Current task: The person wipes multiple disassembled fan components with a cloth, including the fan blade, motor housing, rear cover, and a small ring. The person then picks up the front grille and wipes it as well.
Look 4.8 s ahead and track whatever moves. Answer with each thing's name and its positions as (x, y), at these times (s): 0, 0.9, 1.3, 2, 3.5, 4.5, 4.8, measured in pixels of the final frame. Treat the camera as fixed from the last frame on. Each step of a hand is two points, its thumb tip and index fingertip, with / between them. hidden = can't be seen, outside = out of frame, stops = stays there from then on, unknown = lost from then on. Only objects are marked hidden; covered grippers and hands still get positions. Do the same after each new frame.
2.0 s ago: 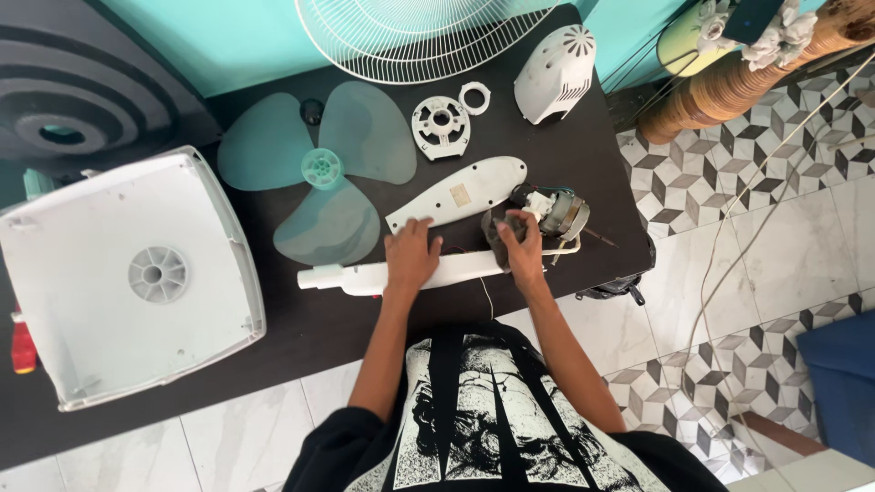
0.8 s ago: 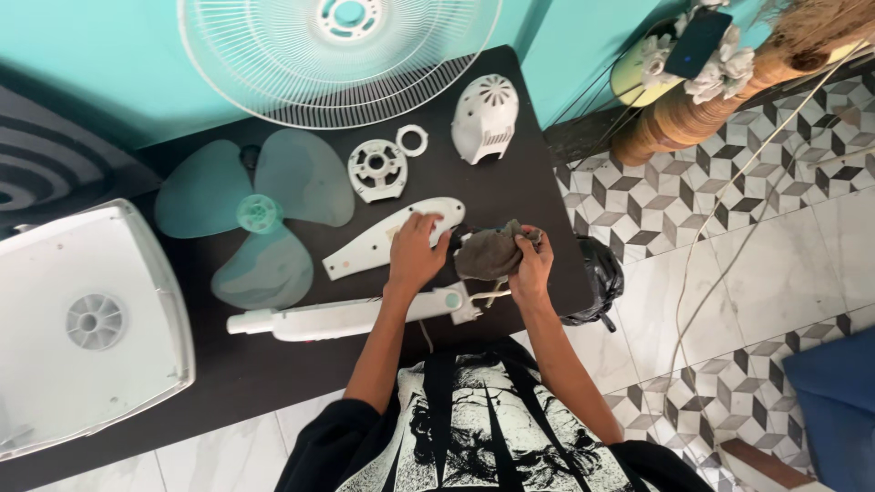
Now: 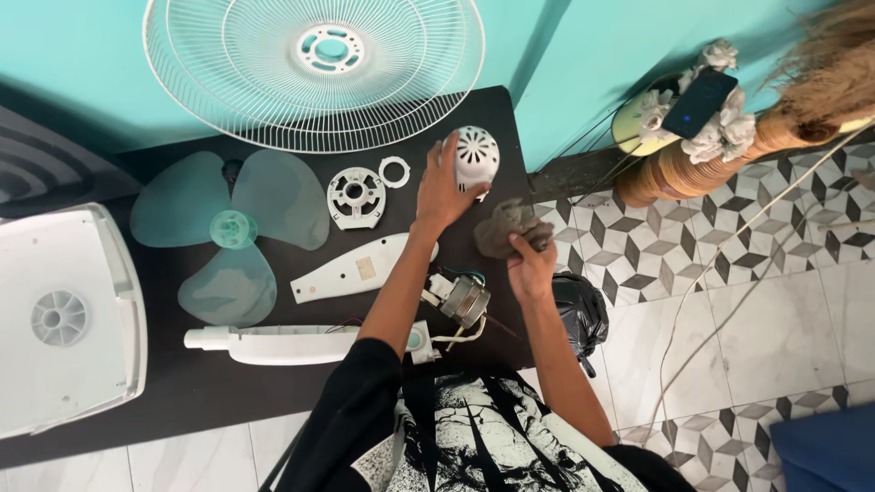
grey-brown cleaning cloth: (509, 228) (476, 235) (468, 221) (472, 239) (463, 240) (455, 241) (453, 242)
white vented motor housing: (473, 160) (424, 216) (420, 216) (431, 211) (476, 158) (484, 159) (484, 159)
small white plastic ring: (394, 172) (394, 172) (394, 172) (394, 172) (394, 172) (410, 159) (421, 171)
left hand: (488, 189)/(453, 131) (413, 261)/(365, 221) (393, 253)/(384, 249) (434, 279)/(374, 245) (485, 182)/(444, 136) (419, 197)/(415, 171) (425, 191)/(422, 180)
right hand: (513, 236)/(527, 219) (445, 273)/(447, 235) (411, 288)/(419, 249) (460, 275)/(475, 236) (499, 229)/(480, 219) (486, 227)/(467, 224) (488, 227)/(468, 224)

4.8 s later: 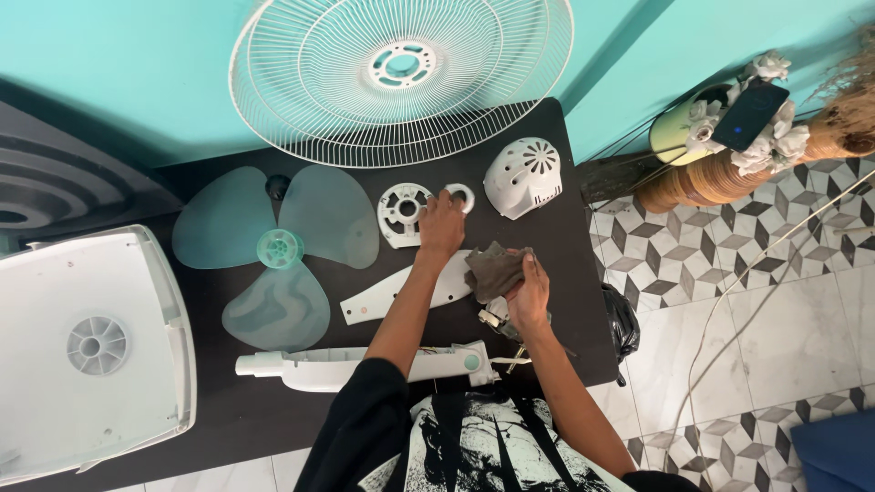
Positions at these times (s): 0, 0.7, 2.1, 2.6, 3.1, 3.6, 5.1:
grey-brown cleaning cloth: (495, 271) (489, 289) (488, 328) (479, 338) (479, 340) (482, 327) (480, 338)
small white plastic ring: (459, 198) (456, 277) (456, 342) (452, 333) (462, 332) (469, 344) (468, 330)
left hand: (462, 217)/(459, 206) (461, 302)/(459, 288) (463, 369)/(456, 362) (459, 359)/(452, 349) (458, 355)/(454, 345) (462, 366)/(459, 357) (468, 349)/(461, 343)
right hand: (531, 256)/(510, 252) (493, 292)/(495, 273) (495, 328)/(489, 317) (486, 340)/(482, 331) (498, 326)/(485, 315) (494, 312)/(482, 307) (496, 355)/(486, 341)

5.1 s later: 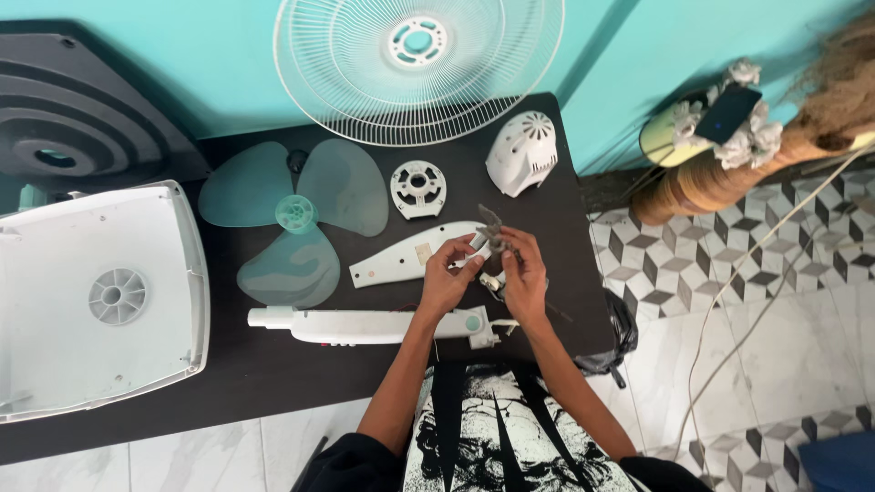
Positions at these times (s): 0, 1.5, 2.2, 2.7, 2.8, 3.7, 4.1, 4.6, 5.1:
grey-brown cleaning cloth: (494, 235) (478, 238) (488, 251) (495, 246) (483, 254) (478, 252) (488, 252) (484, 253) (497, 237)
small white plastic ring: (481, 243) (468, 253) (462, 243) (466, 250) (460, 243) (456, 237) (461, 239) (459, 240) (469, 236)
left hand: (480, 258)/(474, 254) (473, 260)/(470, 253) (477, 263)/(449, 234) (461, 254)/(457, 236) (455, 250)/(448, 231) (458, 252)/(439, 237) (472, 257)/(440, 231) (467, 255)/(442, 226) (463, 256)/(447, 243)
right hand: (507, 251)/(499, 239) (484, 262)/(479, 247) (484, 252)/(486, 238) (494, 244)/(493, 235) (489, 249)/(489, 240) (483, 249)/(482, 237) (489, 248)/(492, 238) (484, 253)/(486, 242) (494, 239)/(494, 228)

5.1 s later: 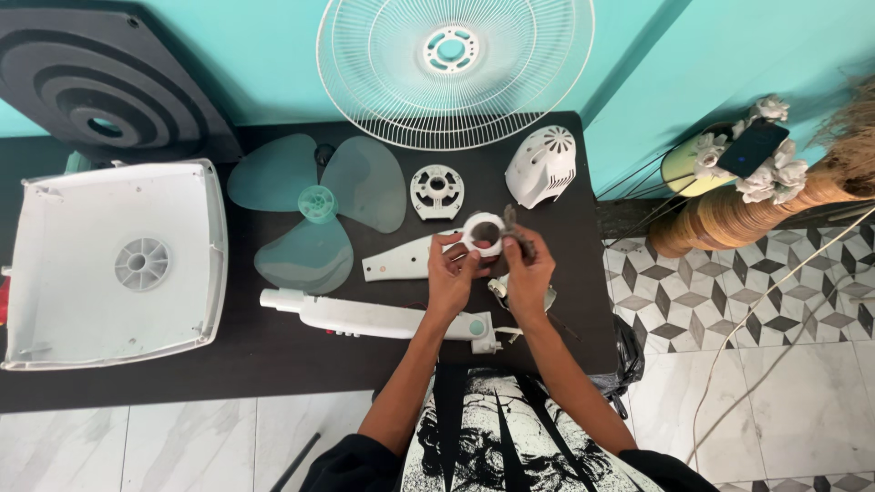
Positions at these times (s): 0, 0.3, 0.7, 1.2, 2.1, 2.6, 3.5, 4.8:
grey-brown cleaning cloth: (511, 238) (492, 253) (507, 229) (491, 256) (497, 241) (497, 240) (494, 241) (508, 243)
small white plastic ring: (484, 234) (471, 228) (479, 237) (466, 229) (477, 252) (471, 236) (473, 237) (481, 238)
left hand: (476, 252)/(462, 238) (466, 245)/(450, 234) (480, 258)/(459, 236) (472, 251)/(449, 217) (474, 267)/(473, 230) (475, 260)/(458, 225) (469, 253)/(452, 244) (486, 257)/(465, 257)
right hand: (508, 239)/(509, 229) (493, 247)/(497, 239) (507, 229)/(508, 219) (490, 252)/(493, 243) (500, 243)/(494, 231) (492, 244)/(495, 225) (493, 238)/(497, 221) (511, 238)/(514, 226)

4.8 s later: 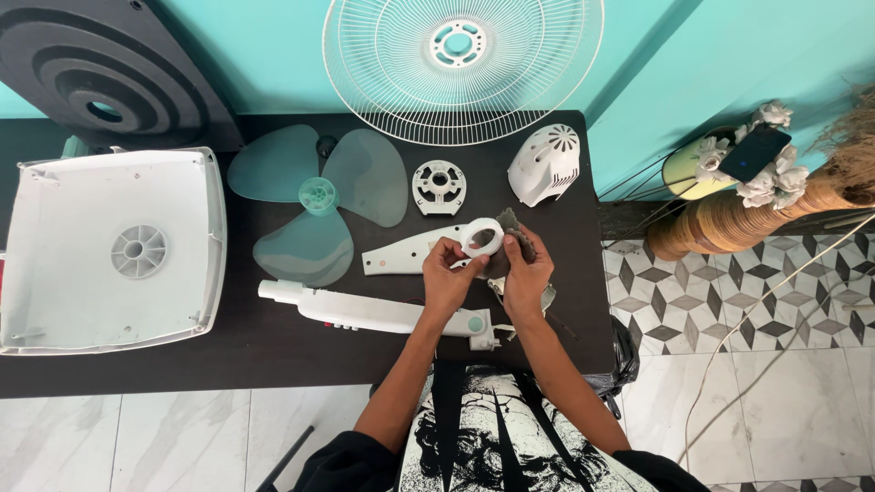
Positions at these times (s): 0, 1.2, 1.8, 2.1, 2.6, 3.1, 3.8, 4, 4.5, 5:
grey-brown cleaning cloth: (507, 242) (492, 236) (482, 243) (479, 235) (497, 251) (493, 246) (495, 257) (494, 250) (500, 266) (500, 263)
small white plastic ring: (481, 236) (470, 222) (478, 226) (482, 230) (502, 236) (493, 236) stops
left hand: (485, 256)/(464, 255) (478, 244)/(453, 208) (466, 247)/(476, 215) (469, 252)/(483, 227) (484, 260)/(506, 234) (489, 263)/(496, 236) (482, 257)/(493, 230) (491, 255)/(499, 230) (486, 256)/(493, 228) (479, 256)/(496, 238)
right hand: (511, 237)/(514, 225) (493, 246)/(496, 228) (483, 254)/(476, 237) (485, 256)/(478, 235) (501, 254)/(497, 245) (494, 258)/(496, 242) (496, 258)/(495, 245) (501, 252)/(498, 238) (498, 257)/(496, 247) (496, 259)/(495, 249)

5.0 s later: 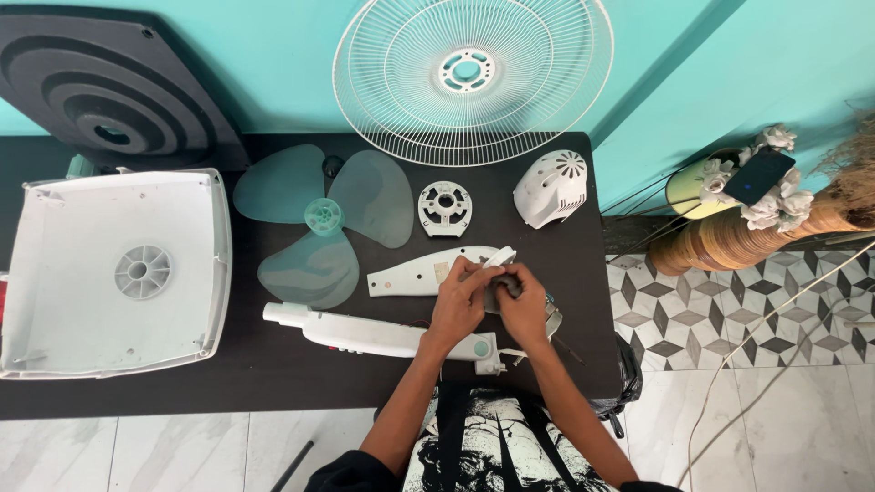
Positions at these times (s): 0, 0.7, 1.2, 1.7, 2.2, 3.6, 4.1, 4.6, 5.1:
grey-brown cleaning cloth: (503, 288) (504, 290) (506, 271) (512, 274) (515, 269) (531, 284) (519, 284) (517, 278) (514, 271)
small white plastic ring: (498, 260) (494, 256) (489, 261) (493, 265) (492, 257) (512, 281) (507, 266) (497, 266) (499, 274)
left hand: (483, 284)/(501, 267) (479, 274)/(480, 250) (483, 276)/(478, 248) (493, 284)/(491, 254) (489, 279)/(487, 250) (511, 271)/(511, 264) (503, 257)/(504, 251) (501, 267)/(501, 261) (508, 272)/(501, 259)
right hand: (499, 285)/(498, 274) (493, 291)/(494, 273) (511, 270)/(510, 258) (505, 271)/(515, 258) (504, 264)/(513, 254) (529, 274)/(525, 262) (521, 276)/(521, 260) (515, 275)/(516, 253) (513, 278)/(516, 255)

